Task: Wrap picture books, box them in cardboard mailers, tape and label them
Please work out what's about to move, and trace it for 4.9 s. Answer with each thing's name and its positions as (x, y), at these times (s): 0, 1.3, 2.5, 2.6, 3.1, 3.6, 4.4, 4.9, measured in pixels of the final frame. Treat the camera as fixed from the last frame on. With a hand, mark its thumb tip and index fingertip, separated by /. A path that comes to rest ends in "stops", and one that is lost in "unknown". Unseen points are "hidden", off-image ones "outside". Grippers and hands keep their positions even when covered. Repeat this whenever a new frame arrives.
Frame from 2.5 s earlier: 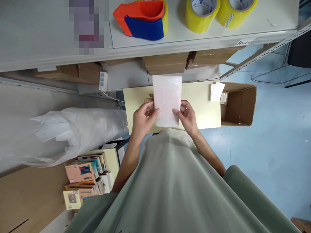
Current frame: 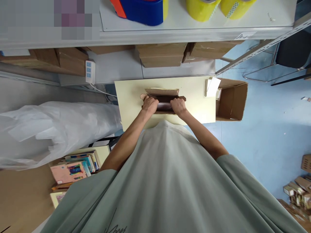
orange and blue tape dispenser: (140, 8) (140, 8) (140, 8) (140, 8) (140, 8) (140, 8) (140, 8) outside
left hand: (156, 106)/(159, 107) (151, 103)/(153, 97) (152, 105)/(154, 93) (152, 105)/(155, 98) (151, 105)/(152, 101) (152, 108)/(155, 107) (134, 73)/(140, 66) (108, 63)/(120, 54)

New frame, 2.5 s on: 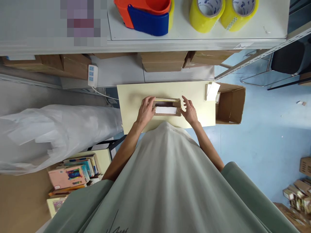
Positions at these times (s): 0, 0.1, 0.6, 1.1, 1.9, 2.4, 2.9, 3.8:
orange and blue tape dispenser: (145, 14) (145, 14) (145, 14) (145, 14) (145, 14) (145, 9) (145, 48) (159, 118)
left hand: (154, 108)/(156, 97) (154, 109)/(157, 101) (153, 109)/(155, 105) (154, 112)/(157, 110) (140, 79)/(146, 72) (118, 71)/(129, 62) (100, 96)/(105, 87) (124, 117)/(133, 116)
right hand: (181, 109)/(181, 96) (180, 109)/(179, 100) (179, 109)/(177, 104) (180, 110)/(179, 108) (167, 63)/(166, 50) (139, 13)/outside (141, 64)/(153, 46) (155, 129)/(162, 113)

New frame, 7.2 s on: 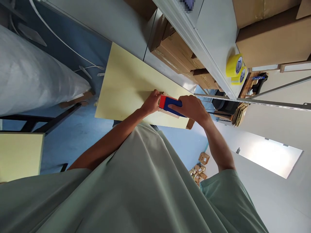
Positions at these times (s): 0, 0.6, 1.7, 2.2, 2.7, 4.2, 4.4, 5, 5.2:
small cardboard mailer box with white labels: (164, 105) (168, 106) (161, 107) (163, 107) (164, 107) (155, 97) (148, 98) stops
orange and blue tape dispenser: (172, 105) (180, 109) (189, 118) (183, 118) (181, 117) (173, 110) (166, 112) (162, 112) (163, 112)
right hand: (170, 105)/(179, 107) (177, 108)/(183, 112) (188, 117)/(189, 119) (183, 118)/(183, 119) (178, 118)/(177, 118) (176, 110)/(170, 114) (167, 112)/(162, 117) (160, 111)/(158, 116) (161, 111)/(158, 115)

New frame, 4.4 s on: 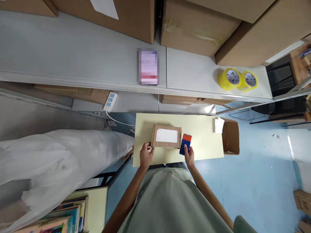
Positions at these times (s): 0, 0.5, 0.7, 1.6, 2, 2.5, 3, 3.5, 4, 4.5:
orange and blue tape dispenser: (186, 144) (183, 145) (184, 145) (184, 140) (185, 141) (189, 148) (195, 159) (195, 163) (196, 162) (197, 147)
left hand: (153, 147)/(151, 145) (151, 147)/(150, 144) (152, 146)/(151, 144) (152, 141)/(151, 138) (152, 145)/(151, 142) (158, 150)/(154, 145) (191, 159)/(190, 154) (187, 165)/(187, 166) (182, 162)/(180, 162) (172, 146)/(171, 147)
right hand: (186, 144)/(185, 150) (180, 146)/(182, 150) (180, 145)/(182, 149) (181, 139)/(182, 143) (182, 141)/(183, 144) (187, 150)/(190, 152) (195, 167)/(196, 157) (196, 172)/(195, 160) (197, 169)/(198, 158) (195, 152)/(199, 145)

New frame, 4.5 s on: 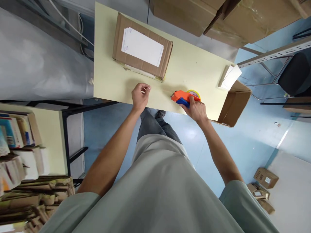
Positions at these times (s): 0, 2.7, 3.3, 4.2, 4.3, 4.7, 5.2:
small cardboard mailer box with white labels: (143, 47) (147, 64) (150, 63) (150, 80) (148, 80) (150, 81) (149, 83)
orange and blue tape dispenser: (185, 98) (163, 103) (188, 105) (156, 103) (156, 102) (162, 107) (181, 100)
left hand: (150, 86)/(149, 88) (164, 71)/(145, 61) (165, 82)/(153, 60) (170, 86)/(156, 61) (169, 87)/(155, 60) (167, 89)/(156, 62) (164, 94)/(159, 67)
right hand: (181, 103)/(189, 98) (162, 109)/(162, 106) (184, 109)/(187, 105) (153, 106)/(149, 106) (153, 107)/(149, 106) (162, 114)/(161, 111) (181, 105)/(181, 102)

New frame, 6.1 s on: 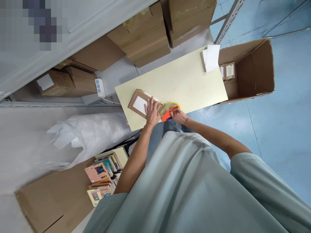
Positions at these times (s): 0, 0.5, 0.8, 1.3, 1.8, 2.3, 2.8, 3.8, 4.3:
small cardboard mailer box with white labels: (144, 106) (145, 105) (144, 105) (143, 105) (136, 105) (136, 105) (136, 105) (147, 105) (157, 86)
orange and blue tape dispenser: (171, 113) (180, 94) (174, 94) (170, 88) (164, 78) outside outside outside outside
left hand: (158, 115)/(160, 102) (157, 115)/(159, 102) (157, 115)/(160, 102) (160, 115)/(161, 103) (148, 95)/(151, 89) (58, 6)/(69, 6) (94, 46)/(100, 43) (143, 86)/(142, 90) (146, 91)/(145, 91)
right hand: (174, 114)/(172, 112) (177, 99)/(180, 95) (171, 100)/(173, 96) unknown

